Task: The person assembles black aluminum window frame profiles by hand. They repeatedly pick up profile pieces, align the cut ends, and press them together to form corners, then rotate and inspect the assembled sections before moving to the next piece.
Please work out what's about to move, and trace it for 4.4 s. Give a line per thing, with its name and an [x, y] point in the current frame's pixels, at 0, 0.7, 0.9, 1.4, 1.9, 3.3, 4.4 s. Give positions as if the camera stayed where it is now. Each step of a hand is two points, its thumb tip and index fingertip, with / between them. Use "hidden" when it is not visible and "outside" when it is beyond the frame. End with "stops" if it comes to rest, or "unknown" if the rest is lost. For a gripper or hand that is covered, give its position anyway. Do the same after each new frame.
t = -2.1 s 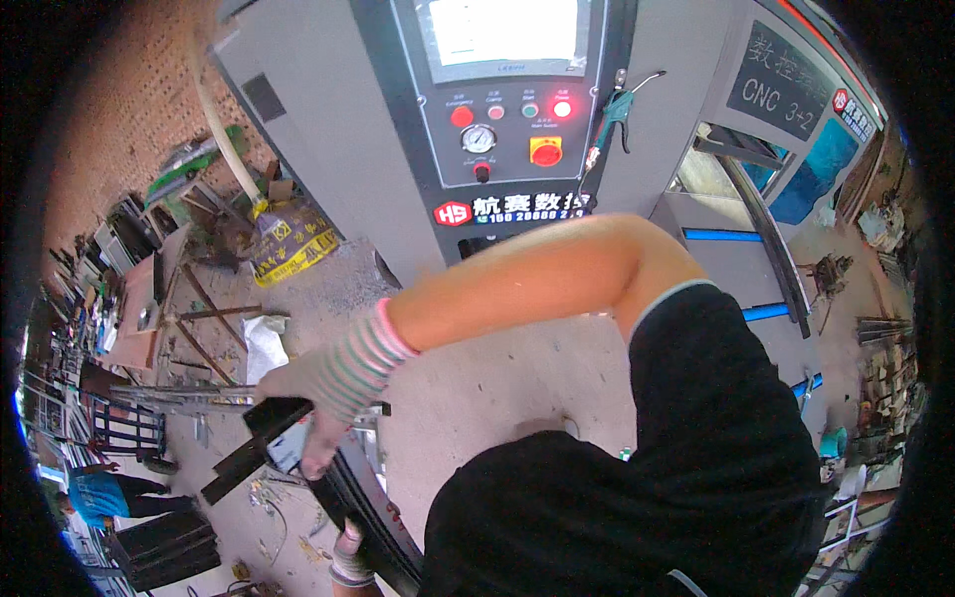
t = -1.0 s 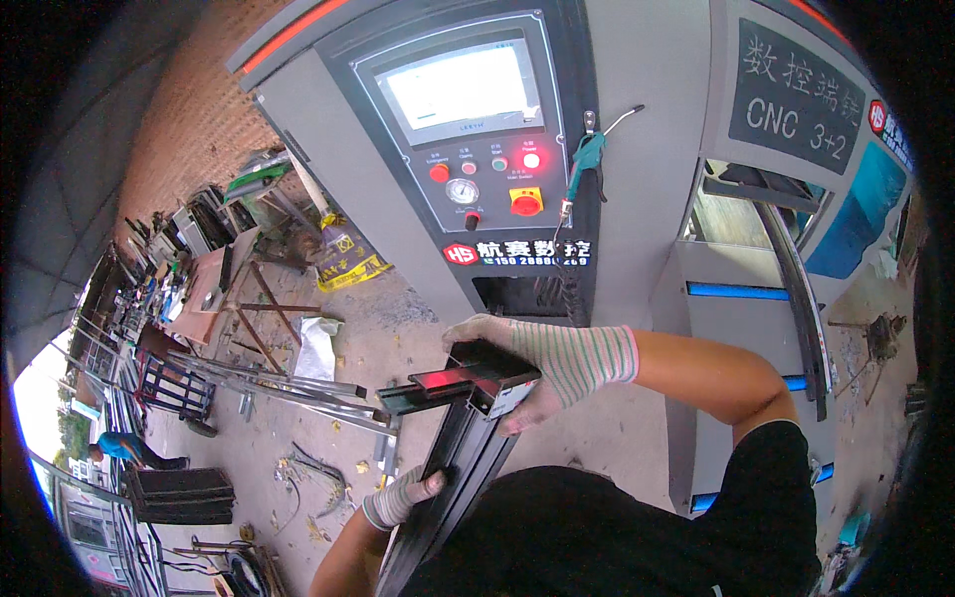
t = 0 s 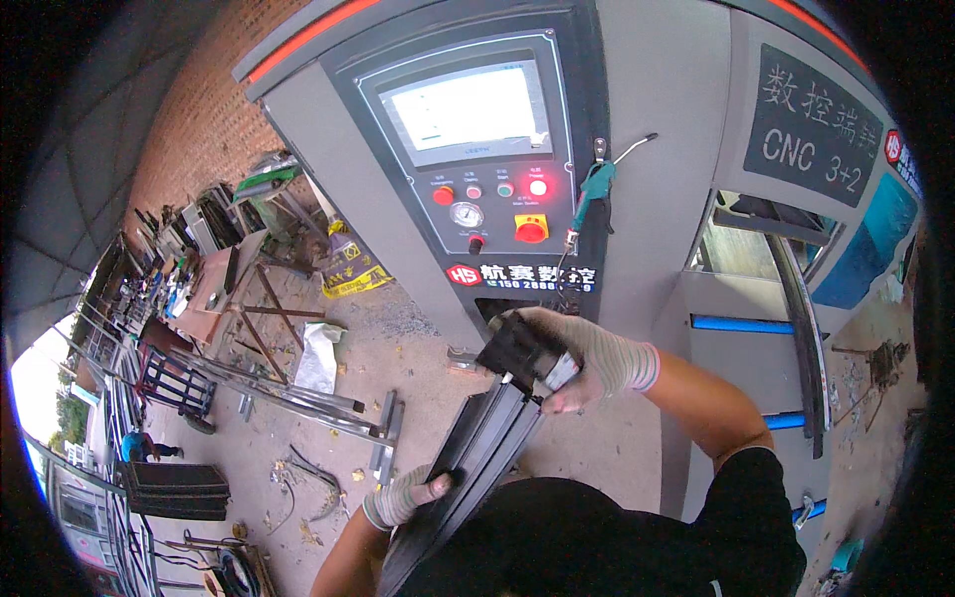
long black aluminum profile: [455, 490] [396, 343] [403, 332] [397, 322] [407, 287] [395, 310] [393, 307]
short black aluminum profile piece with white label: [522, 355] [537, 274] [528, 261] [535, 246] [551, 239] [503, 203] [457, 185]
left hand: [447, 478]/[464, 477] [381, 329]/[409, 327] [387, 316]/[406, 319] [386, 309]/[398, 310] [391, 284]/[397, 284] [384, 304]/[386, 300] [382, 304]/[393, 301]
right hand: [544, 417]/[502, 321] [533, 307]/[541, 272] [519, 290]/[529, 259] [528, 276]/[536, 247] [542, 278]/[558, 237] [487, 229]/[520, 195] [448, 202]/[467, 184]

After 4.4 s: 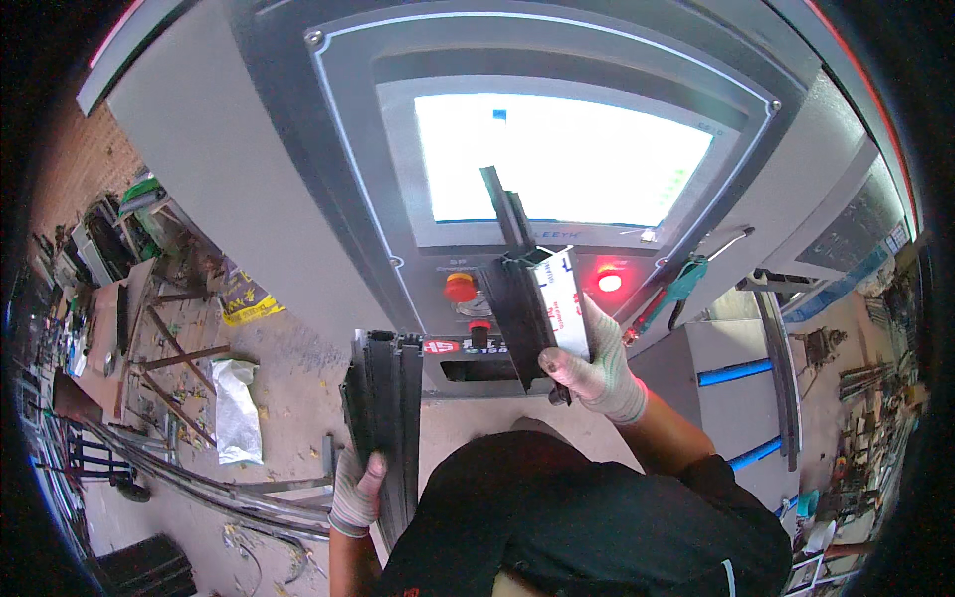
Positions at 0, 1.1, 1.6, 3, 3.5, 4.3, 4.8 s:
long black aluminum profile: [388, 445] [383, 453] [341, 510] [376, 440] [382, 432] [417, 420] [430, 435]
short black aluminum profile piece with white label: [533, 303] [534, 277] [411, 313] [534, 357] [546, 358] [559, 334] [587, 316]
left hand: [380, 454]/[377, 425] [382, 471]/[375, 447] [344, 524]/[336, 508] [371, 454]/[365, 427] [375, 446]/[373, 413] [407, 440]/[393, 396] [399, 454]/[408, 414]
right hand: [544, 358]/[530, 287] [554, 314]/[544, 300] [421, 358]/[405, 348] [555, 419]/[541, 335] [558, 413]/[549, 342] [569, 387]/[557, 337] [588, 389]/[584, 315]

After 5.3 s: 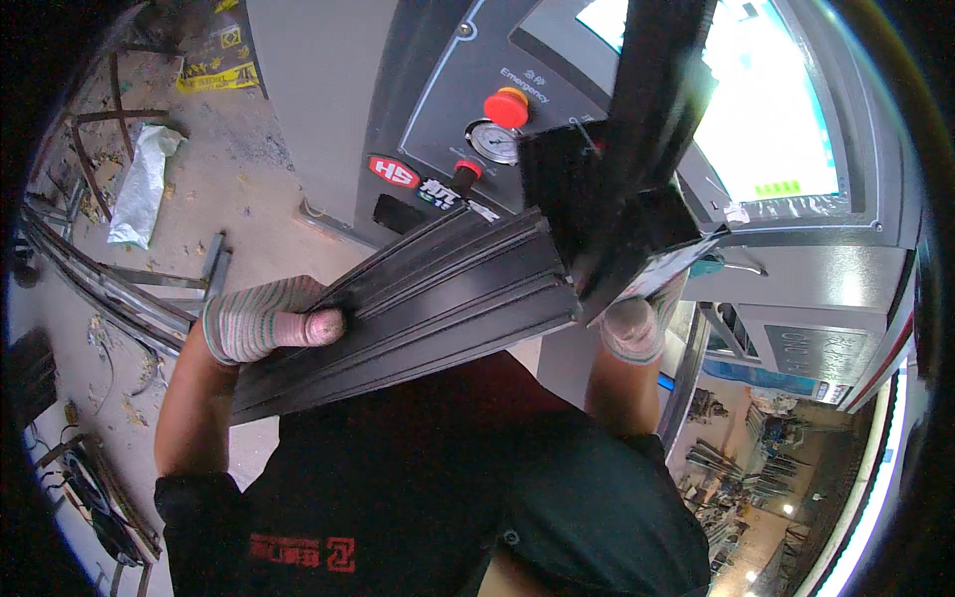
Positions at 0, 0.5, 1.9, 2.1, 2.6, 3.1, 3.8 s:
long black aluminum profile: [395, 328] [409, 338] [441, 532] [440, 552] [410, 574] [397, 574] [401, 569]
short black aluminum profile piece with white label: [627, 194] [565, 216] [583, 510] [570, 533] [489, 572] outside outside
left hand: [341, 322]/[326, 341] [357, 332]/[333, 363] [417, 560]/[387, 543] [424, 580]/[389, 565] outside/[378, 580] outside/[367, 570] [381, 592]/[365, 558]
right hand: [641, 335]/[628, 147] [593, 367]/[580, 148] [543, 517]/[530, 493] [534, 534]/[516, 528] [477, 564]/[422, 563] [453, 576]/[390, 585] [462, 577]/[398, 588]

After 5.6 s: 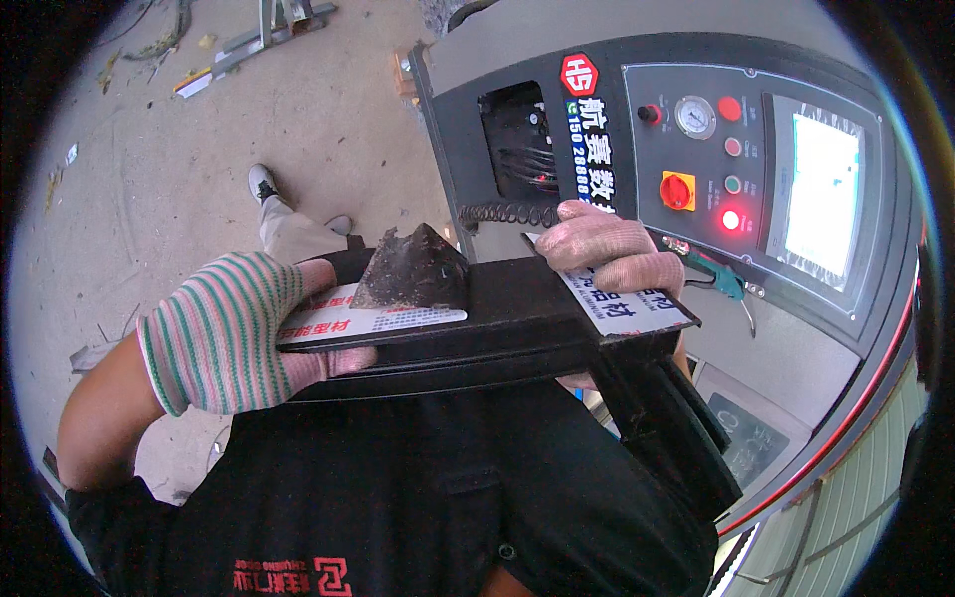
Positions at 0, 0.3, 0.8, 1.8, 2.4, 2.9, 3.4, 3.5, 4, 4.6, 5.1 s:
long black aluminum profile: [415, 337] [418, 338] [413, 337] [406, 337] [403, 342] [407, 343] [411, 345] [394, 349] [318, 319] [316, 327] [367, 336]
short black aluminum profile piece with white label: [646, 373] [655, 373] [654, 360] [638, 361] [636, 364] [637, 368] [640, 371] [625, 368] [561, 324] [561, 311] [609, 340]
left hand: [360, 368]/[315, 304] [368, 365]/[324, 295] [372, 355]/[328, 301] [365, 352]/[324, 304] [359, 356]/[321, 312] [367, 360]/[323, 312] [367, 362]/[326, 313] [356, 362]/[322, 313] [333, 331]/[293, 260] [335, 314]/[327, 267] [341, 349]/[307, 309]
right hand: [558, 369]/[609, 283] [562, 370]/[610, 282] [561, 364]/[609, 265] [565, 370]/[605, 265] [565, 373]/[598, 269] [569, 374]/[600, 273] [577, 382]/[604, 278] [579, 393]/[602, 278] [544, 370]/[584, 252] [538, 358]/[597, 247] [571, 384]/[592, 273]

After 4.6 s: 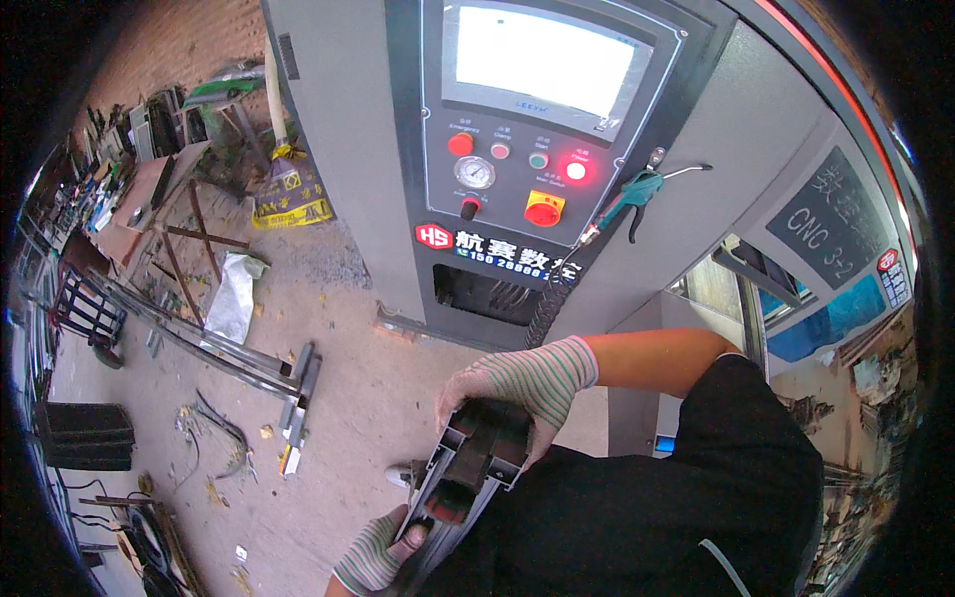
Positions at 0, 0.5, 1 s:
long black aluminum profile: [430, 540] [462, 524] [438, 520]
short black aluminum profile piece with white label: [480, 451] [505, 443] [468, 433]
left hand: [422, 530]/[418, 510] [442, 542]/[434, 534] [416, 544]/[417, 527]
right hand: [521, 469]/[440, 422] [534, 471]/[447, 437] [489, 465]/[403, 432]

